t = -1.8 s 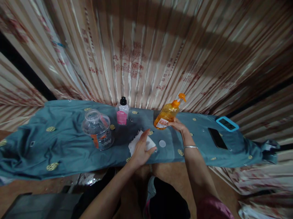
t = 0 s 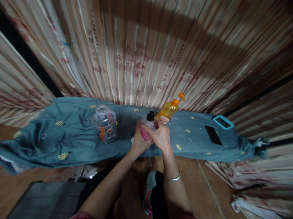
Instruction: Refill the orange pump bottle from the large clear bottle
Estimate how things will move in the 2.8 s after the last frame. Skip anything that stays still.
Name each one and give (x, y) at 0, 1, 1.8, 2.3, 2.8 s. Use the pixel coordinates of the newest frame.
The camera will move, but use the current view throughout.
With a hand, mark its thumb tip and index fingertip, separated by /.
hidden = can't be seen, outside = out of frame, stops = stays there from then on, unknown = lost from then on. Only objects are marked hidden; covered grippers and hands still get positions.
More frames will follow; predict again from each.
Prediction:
black pump cap: (151, 116) (159, 119) (160, 119) stops
left hand: (154, 139)/(141, 121) (151, 142)/(147, 124) (152, 141)/(148, 124) stops
right hand: (143, 125)/(150, 117) (153, 121)/(157, 119) (153, 121)/(157, 119) stops

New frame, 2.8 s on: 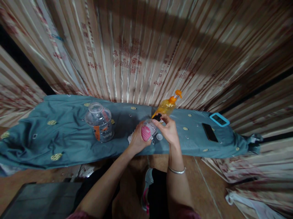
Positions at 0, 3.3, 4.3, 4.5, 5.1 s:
black pump cap: (157, 117) (166, 138) (166, 138) hidden hidden
large clear bottle: (100, 123) (180, 180) (168, 177) (175, 184) (176, 152)
right hand: (152, 120)/(155, 116) (146, 199)/(145, 178) (151, 198)/(157, 177) (184, 202)/(165, 186) (188, 166)/(172, 155)

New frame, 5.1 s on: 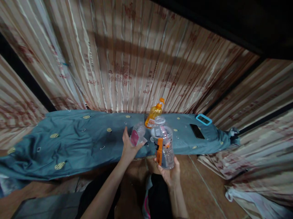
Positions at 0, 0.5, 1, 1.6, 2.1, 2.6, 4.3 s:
large clear bottle: (163, 145) (163, 146) (163, 150) (164, 151) (165, 152) (168, 153) (173, 155)
left hand: (144, 142)/(127, 127) (144, 139)/(135, 128) (144, 141)/(136, 129) stops
right hand: (173, 156)/(162, 151) (173, 155)/(166, 152) (173, 159)/(168, 157) (173, 160)/(169, 157) (178, 161)/(172, 158) (181, 170)/(178, 163) (185, 173)/(189, 157)

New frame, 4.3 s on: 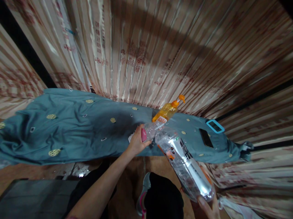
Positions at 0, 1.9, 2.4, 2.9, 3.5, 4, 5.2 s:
large clear bottle: (183, 163) (189, 163) (188, 163) (188, 163) (188, 163) (187, 162) (190, 164)
right hand: (198, 190)/(202, 170) (202, 195)/(213, 173) unknown

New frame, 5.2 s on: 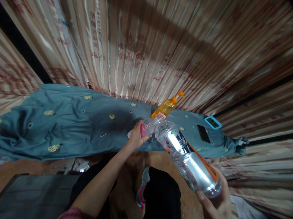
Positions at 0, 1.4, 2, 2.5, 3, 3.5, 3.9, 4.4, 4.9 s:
right hand: (195, 183)/(211, 168) (194, 183)/(212, 166) (193, 183)/(212, 167) (192, 184)/(211, 169) (193, 183)/(211, 168) (194, 185)/(213, 168) (193, 187)/(212, 170) stops

